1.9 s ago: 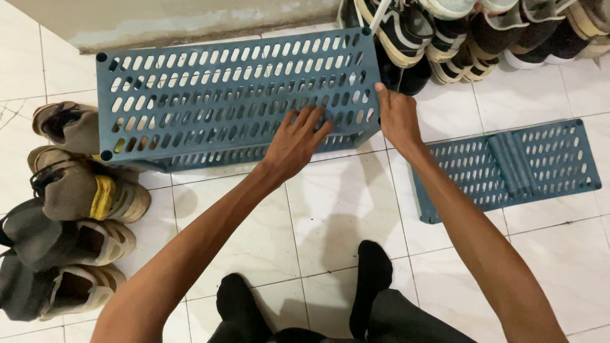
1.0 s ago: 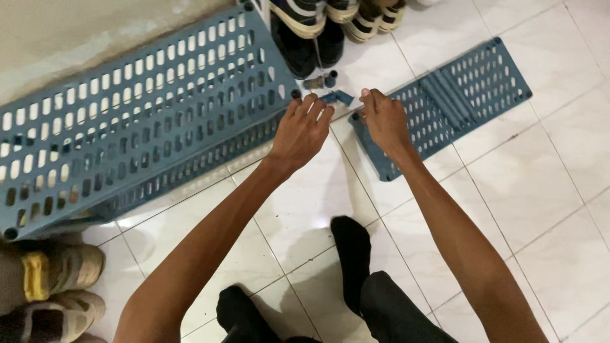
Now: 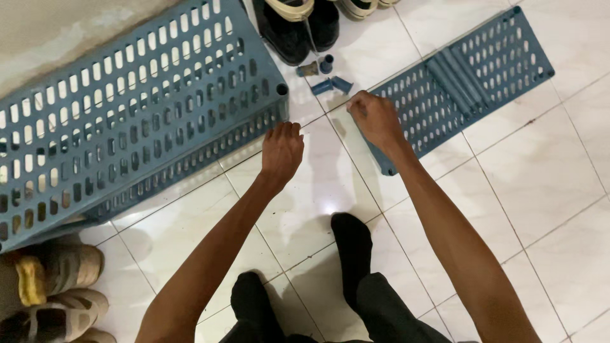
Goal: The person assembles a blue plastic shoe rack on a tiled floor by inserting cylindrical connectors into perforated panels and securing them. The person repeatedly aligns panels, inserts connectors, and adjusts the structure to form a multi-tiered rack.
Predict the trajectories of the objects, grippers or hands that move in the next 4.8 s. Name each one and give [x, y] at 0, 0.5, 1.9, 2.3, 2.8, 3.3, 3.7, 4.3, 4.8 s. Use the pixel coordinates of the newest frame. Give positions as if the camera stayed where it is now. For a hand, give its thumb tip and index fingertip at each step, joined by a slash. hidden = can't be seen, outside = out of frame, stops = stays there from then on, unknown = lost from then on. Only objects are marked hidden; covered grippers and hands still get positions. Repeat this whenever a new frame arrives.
blue plastic shoe rack: [133, 129] [133, 129] [115, 96] [130, 97] [122, 102] [110, 92] [107, 90] [110, 100] [110, 100]
left hand: [301, 138]/[296, 131] [252, 152]/[250, 134] [228, 128]/[232, 112] [220, 142]/[224, 117] [209, 141]/[213, 117] [181, 109]/[184, 88] [176, 97]/[172, 77] [241, 107]/[244, 91] [252, 111]/[256, 93]
right hand: [351, 105]/[351, 105] [284, 116]/[287, 106] [266, 73]/[265, 23] [276, 73]/[273, 25] [271, 52]/[266, 2] [251, 46]/[243, 13] [264, 47]/[257, 24] [316, 94]/[313, 79] [313, 103]/[315, 86]

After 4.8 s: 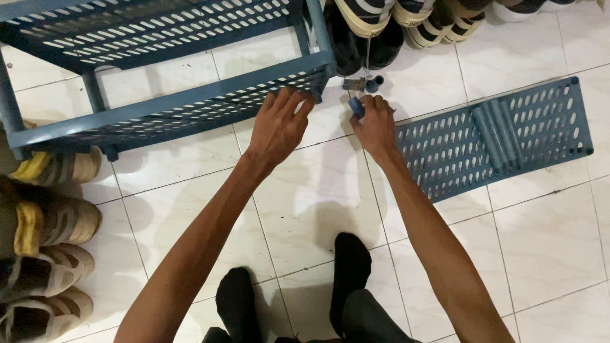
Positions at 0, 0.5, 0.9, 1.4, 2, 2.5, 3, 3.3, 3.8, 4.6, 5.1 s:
blue plastic shoe rack: [173, 71] [173, 68] [173, 68] [169, 69] [169, 72] [169, 69] [172, 66] [172, 65] [170, 66] [167, 61] [167, 61]
blue cylindrical connector: [356, 107] [348, 83] [341, 83] [342, 82] [337, 82] stops
blue connector wrapped in tan tape: [354, 85] [354, 85] [354, 85] [354, 85] [354, 85] [354, 85] [354, 85] [353, 86] [350, 105] [324, 112] [323, 109]
left hand: [301, 114]/[311, 98] [322, 82]/[326, 48] [328, 85]/[331, 49] [323, 76]/[325, 52] [319, 81]/[323, 52] [317, 79]/[325, 51] [307, 83]/[322, 49] [308, 83]/[321, 50] [304, 82]/[321, 47] [269, 69]/[282, 49] [265, 69]/[278, 50]
right hand: [354, 118]/[361, 103] [346, 90]/[350, 77] [332, 85]/[340, 84] [333, 75]/[330, 86] [324, 81]/[341, 77] [326, 76]/[336, 79] [368, 75]/[357, 90] [361, 101]/[361, 78] [350, 112]/[358, 105] [321, 117]/[328, 118] [319, 114]/[326, 114]

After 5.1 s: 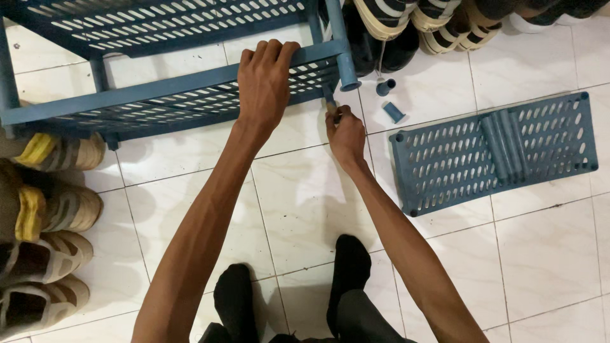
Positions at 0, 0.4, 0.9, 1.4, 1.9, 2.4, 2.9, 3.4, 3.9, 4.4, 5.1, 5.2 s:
blue plastic shoe rack: [175, 53] [177, 55] [176, 57] [166, 61] [148, 69] [123, 85] [121, 97] [89, 118] [117, 94] stops
blue connector wrapped in tan tape: [333, 110] [333, 108] [310, 121] [270, 104] [259, 77] [173, 119] [64, 154] [26, 197] [29, 184] [42, 179] [29, 183] [38, 179]
left hand: [277, 66]/[293, 47] [278, 71]/[294, 50] [280, 72]/[293, 54] [194, 89]/[179, 75] [131, 115]/[115, 105] [107, 130]/[102, 120] [38, 161]/[70, 146] [24, 200]/[16, 191] [28, 189]/[24, 186] [28, 183]/[43, 181] [23, 177]/[24, 186] [34, 177]/[40, 182]
right hand: [328, 114]/[335, 115] [330, 113]/[337, 117] [307, 127]/[313, 125] [263, 109]/[272, 101] [252, 83]/[267, 78] [167, 129]/[185, 124] [72, 164]/[90, 154] [19, 178]/[22, 169] [35, 160]/[39, 142] [33, 161]/[33, 145] [32, 162]/[29, 146] [35, 161]/[35, 146]

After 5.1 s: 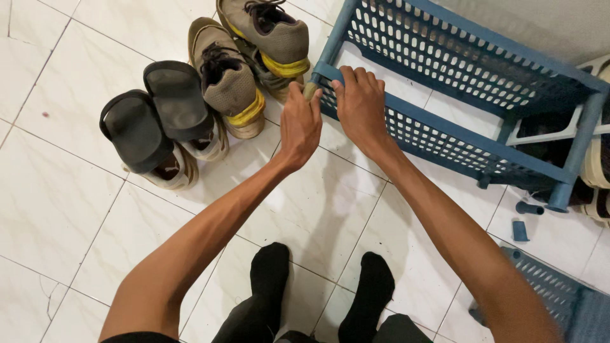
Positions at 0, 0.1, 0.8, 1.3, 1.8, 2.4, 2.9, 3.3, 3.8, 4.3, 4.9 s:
blue plastic shoe rack: [457, 97] [456, 98] [456, 93] [455, 90] [452, 92] [455, 88] [453, 89] stops
blue connector wrapped in tan tape: [310, 91] [309, 90] [311, 83] [312, 86] [311, 84] [304, 86] [307, 82] [305, 83] [307, 84] [307, 83] [305, 78]
left hand: [319, 88]/[306, 91] [318, 90]/[306, 93] [320, 88]/[306, 89] [315, 76]/[313, 101] [318, 90]/[305, 91] [321, 81]/[313, 98] [312, 85]/[303, 88] [317, 79]/[308, 103] [313, 96]/[297, 89] [310, 91]/[300, 95] [305, 85]/[299, 86]

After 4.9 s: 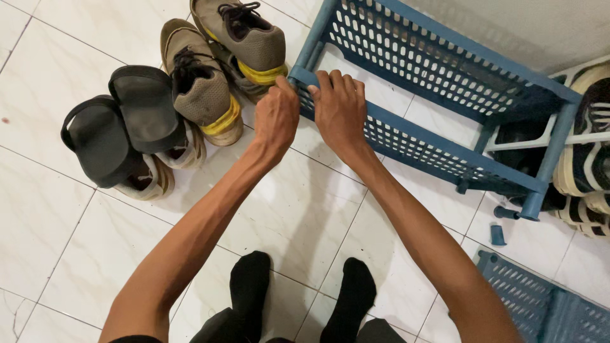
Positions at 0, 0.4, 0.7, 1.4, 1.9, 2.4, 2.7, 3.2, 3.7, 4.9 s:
blue plastic shoe rack: [433, 99] [433, 101] [433, 101] [434, 97] [444, 92] [431, 85] [432, 83] [428, 83] [425, 83] [422, 86]
blue connector wrapped in tan tape: [289, 87] [290, 90] [288, 90] [286, 88] [299, 76] [289, 73] [286, 63] [287, 68] [284, 69] [285, 74]
left hand: [289, 93]/[283, 94] [299, 92]/[289, 100] [301, 93]/[291, 108] [275, 57]/[274, 58] [319, 57]/[309, 50] [316, 60]/[306, 53] [316, 60]/[304, 57] [316, 60]/[304, 55] [315, 61]/[303, 56] [313, 64]/[302, 60]
right hand: [310, 88]/[317, 78] [310, 89]/[316, 79] [309, 91]/[316, 80] [296, 101]/[306, 94] [279, 74]/[280, 90] [283, 81]/[280, 90] [288, 77]/[288, 88] [280, 73]/[279, 87] [284, 79]/[286, 89] [280, 85]/[278, 96]

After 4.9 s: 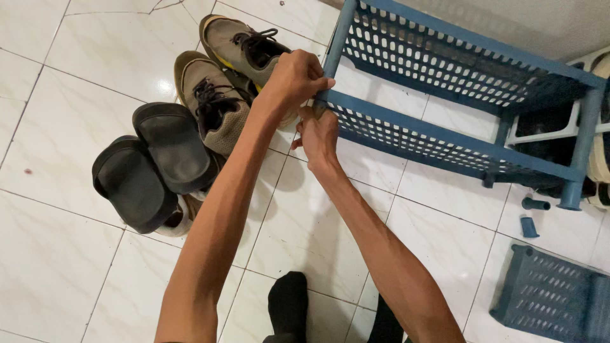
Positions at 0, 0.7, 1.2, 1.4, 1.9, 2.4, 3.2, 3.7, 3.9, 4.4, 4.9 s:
blue plastic shoe rack: [454, 99] [455, 98] [454, 95] [456, 95] [455, 93] [457, 98] [477, 113] [474, 151] [477, 143] [467, 121] [472, 114]
blue connector wrapped in tan tape: [317, 108] [312, 109] [316, 101] [316, 102] [318, 101] [330, 73] [352, 18] stops
left hand: [331, 83]/[319, 78] [332, 83]/[318, 79] [327, 76]/[316, 72] [325, 77]/[315, 73] [325, 69]/[314, 70] [336, 82]/[333, 72] [369, 75]/[386, 57] [373, 69]/[379, 66] [368, 60]/[378, 55] [376, 49]/[381, 42] [415, 85]/[420, 81]
right hand: [300, 107]/[298, 118] [308, 104]/[310, 119] [307, 95]/[302, 113] [309, 95]/[301, 116] [321, 97]/[317, 115] [394, 119]/[402, 104] [443, 96]/[444, 76] [451, 85]/[448, 75] [464, 76]/[464, 61] [421, 95]/[441, 64] [444, 102]/[465, 78]

